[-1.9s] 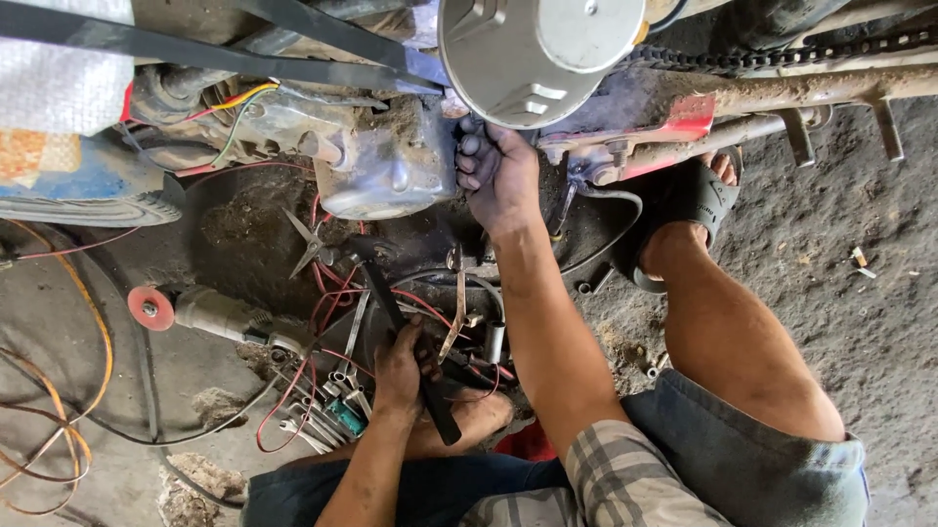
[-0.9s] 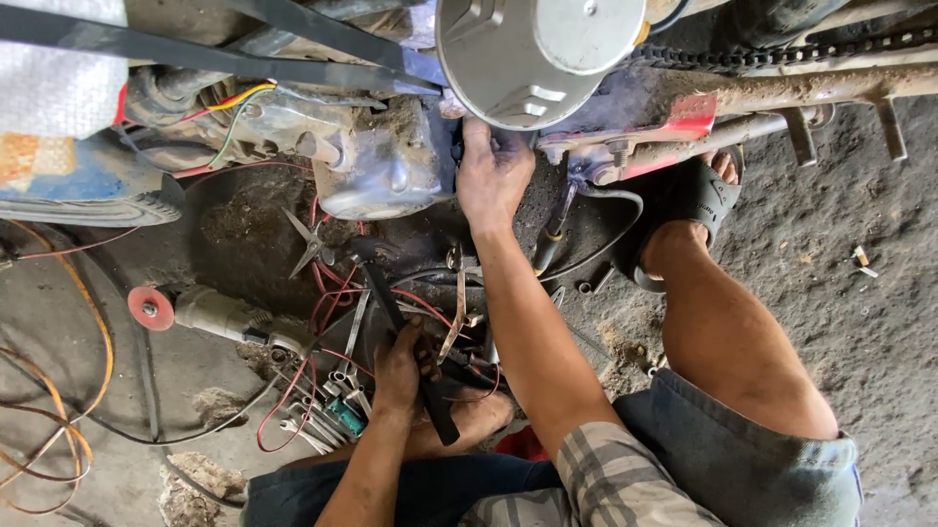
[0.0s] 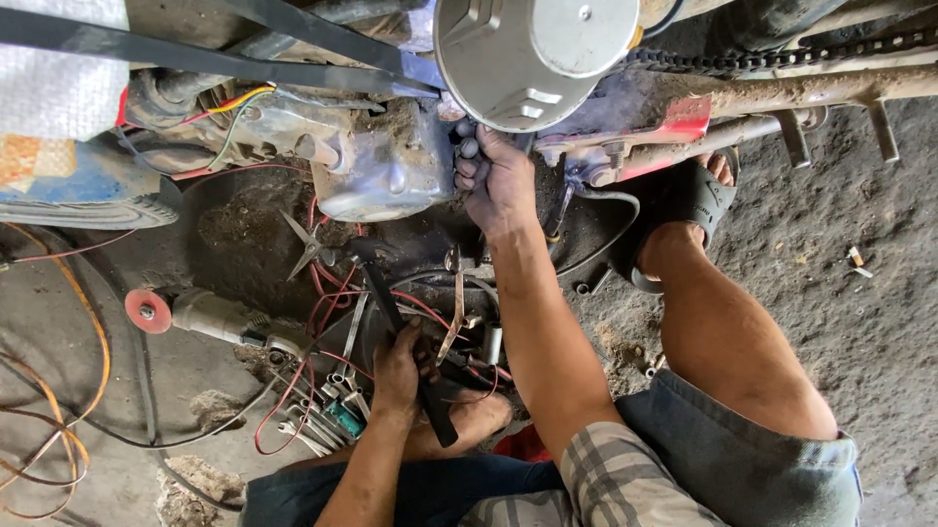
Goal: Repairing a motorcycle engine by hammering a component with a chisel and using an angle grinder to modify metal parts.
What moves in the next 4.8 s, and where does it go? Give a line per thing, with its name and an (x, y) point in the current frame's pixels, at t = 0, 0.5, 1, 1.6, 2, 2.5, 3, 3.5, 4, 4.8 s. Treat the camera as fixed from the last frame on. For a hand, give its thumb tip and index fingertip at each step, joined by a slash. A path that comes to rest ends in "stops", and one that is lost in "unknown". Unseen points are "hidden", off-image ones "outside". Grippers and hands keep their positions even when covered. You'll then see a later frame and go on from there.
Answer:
gray angle grinder with red disc: (220, 318) (220, 318) (220, 318) (220, 318) (220, 318) (267, 362) (344, 436) (423, 382) (418, 292) (389, 263)
flat dark steel bar: (405, 348) (407, 343) (414, 243) (409, 246) (406, 248) stops
left hand: (421, 319)/(417, 344) (424, 315)/(428, 338) (418, 239)/(409, 240) (218, 468)/(226, 475) (304, 337)/(290, 348) (360, 343)/(360, 354) outside/(466, 498) outside/(623, 460) (646, 409)/(608, 380) (602, 353)/(596, 354)
right hand: (481, 121)/(462, 128) (492, 114)/(459, 126) (467, 309)/(473, 313) (465, 409)/(433, 415) outside (515, 445)/(509, 402) (538, 398)/(532, 399) (567, 382)/(578, 341) (526, 307)/(539, 262) (492, 256)/(518, 239)

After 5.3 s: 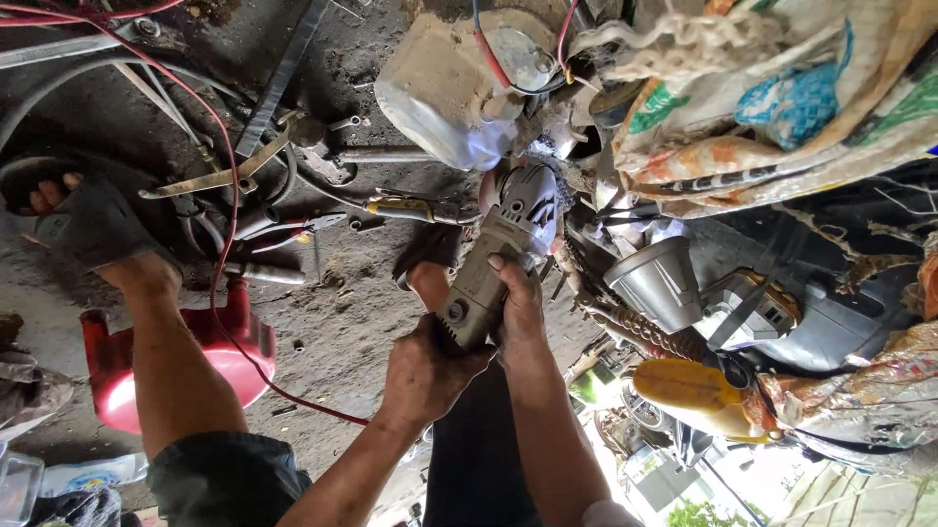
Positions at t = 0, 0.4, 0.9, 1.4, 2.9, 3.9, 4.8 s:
gray angle grinder with red disc: (498, 256) (503, 253) (505, 251) (499, 261) (484, 288) (252, 228) (275, 247)
left hand: (497, 354)/(453, 336) (499, 348)/(456, 331) (502, 350)/(455, 336) (500, 367)/(438, 335) (484, 399)/(401, 331) (329, 338)/(249, 309) (347, 361)/(271, 335)
right hand: (492, 253)/(499, 256) (499, 248)/(503, 249) (500, 250)/(501, 249) (499, 271)/(489, 248) (473, 313)/(470, 296) (504, 149)/(507, 149) (531, 166)/(492, 152)

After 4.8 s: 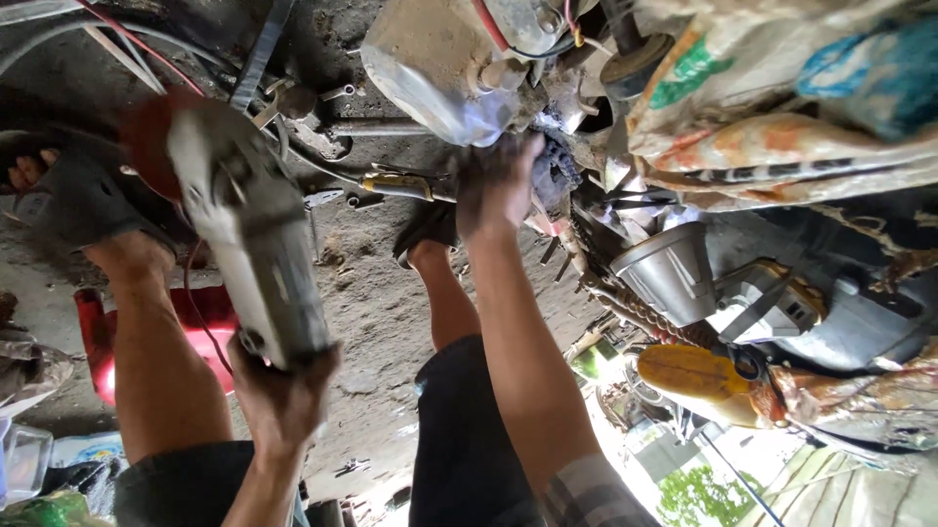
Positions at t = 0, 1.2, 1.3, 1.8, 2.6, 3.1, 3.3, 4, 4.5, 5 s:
gray angle grinder with red disc: (252, 242) (508, 242) (508, 239) (510, 236) (504, 255) (510, 237) (512, 234) (371, 294) (305, 266) (304, 259)
left hand: (340, 353)/(262, 325) (510, 344)/(458, 296) (511, 342)/(458, 296) (512, 337)/(460, 289) (502, 361)/(441, 305) (514, 340)/(458, 296) (513, 336)/(461, 296) (417, 406)/(347, 362) (373, 376)/(294, 333) (372, 371)/(297, 331)
right hand: (537, 146)/(495, 130) (507, 251)/(503, 232) (507, 249)/(502, 231) (512, 244)/(503, 227) (499, 266)/(490, 252) (511, 245)/(502, 225) (514, 241)/(501, 224) (524, 223)/(504, 216) (517, 124)/(506, 114) (523, 121)/(494, 102)

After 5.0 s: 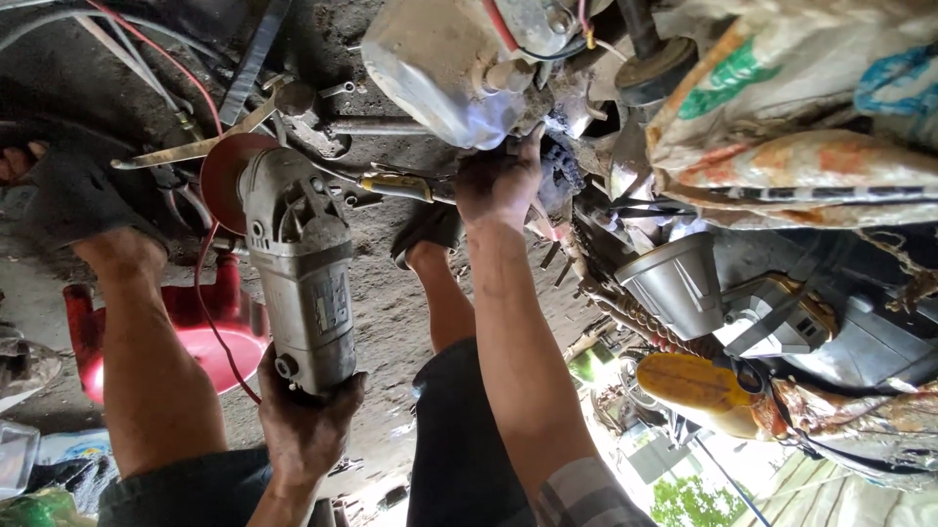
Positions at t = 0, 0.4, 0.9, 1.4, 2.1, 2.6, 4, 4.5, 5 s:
gray angle grinder with red disc: (298, 266) (291, 267) (292, 259) (286, 253) (287, 248) (274, 241) (280, 228) (278, 227) (333, 260)
left hand: (365, 383)/(288, 340) (357, 381)/(281, 337) (355, 375)/(287, 338) (351, 370)/(277, 332) (349, 364)/(279, 324) (342, 356)/(256, 310) (349, 346)/(271, 308) (345, 345)/(272, 307) (370, 383)/(307, 331)
right hand: (526, 129)/(497, 109) (511, 149)/(512, 148) (505, 143)/(509, 135) (518, 130)/(512, 140) (511, 141)/(510, 142) (521, 133)/(510, 141) (532, 128)/(517, 134) (525, 127)/(520, 141) (529, 187)/(507, 169)

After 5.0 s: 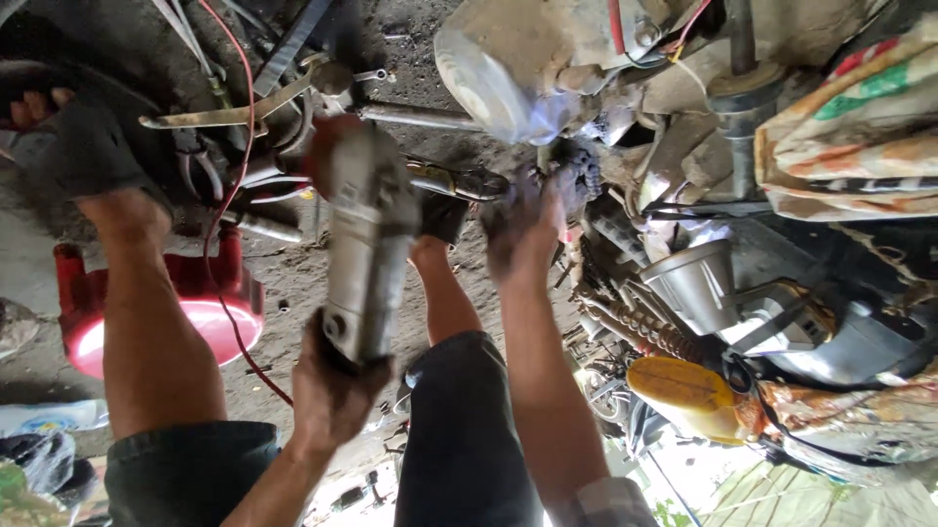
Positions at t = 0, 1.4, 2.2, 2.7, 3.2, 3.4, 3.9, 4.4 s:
gray angle grinder with red disc: (363, 242) (540, 243) (536, 251) (535, 240) (537, 238) (535, 237) (532, 251) (541, 236)
left hand: (393, 362)/(331, 308) (531, 343)/(494, 293) (534, 355)/(489, 296) (531, 343)/(489, 291) (533, 339)/(487, 288) (531, 338)/(486, 287) (528, 354)/(486, 299) (534, 337)/(491, 289)
right hand: (556, 190)/(530, 172) (552, 238)/(535, 221) (547, 258)/(533, 228) (558, 241)/(536, 226) (565, 235)/(533, 225) (567, 233)/(535, 225) (558, 255)/(536, 237) (571, 234)/(542, 232)

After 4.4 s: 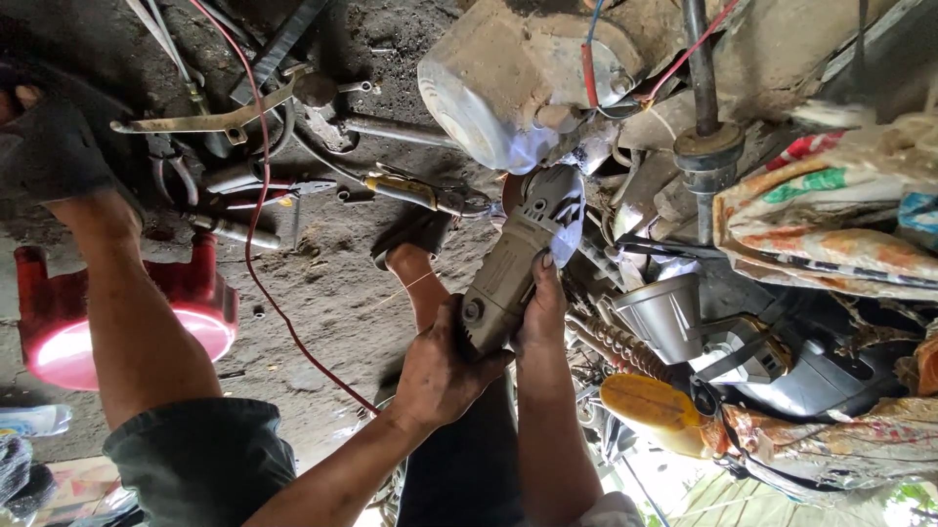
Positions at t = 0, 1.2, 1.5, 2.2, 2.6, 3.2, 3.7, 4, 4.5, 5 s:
gray angle grinder with red disc: (519, 258) (296, 257) (293, 245) (291, 242) (287, 233) (290, 231) (290, 228) (293, 227) (292, 222) (293, 220)
left hand: (508, 358)/(468, 308) (351, 380)/(287, 327) (353, 371)/(284, 317) (351, 364)/(286, 314) (349, 356)/(285, 309) (348, 357)/(286, 312) (348, 353)/(287, 304) stops
right hand: (548, 257)/(521, 252) (532, 158)/(530, 148) (532, 154)/(524, 138) (533, 168)/(524, 162) (529, 161)/(526, 147) (532, 167)/(524, 172) (544, 155)/(520, 177) (538, 160)/(527, 175) (527, 161)/(530, 144) (542, 151)/(524, 163)

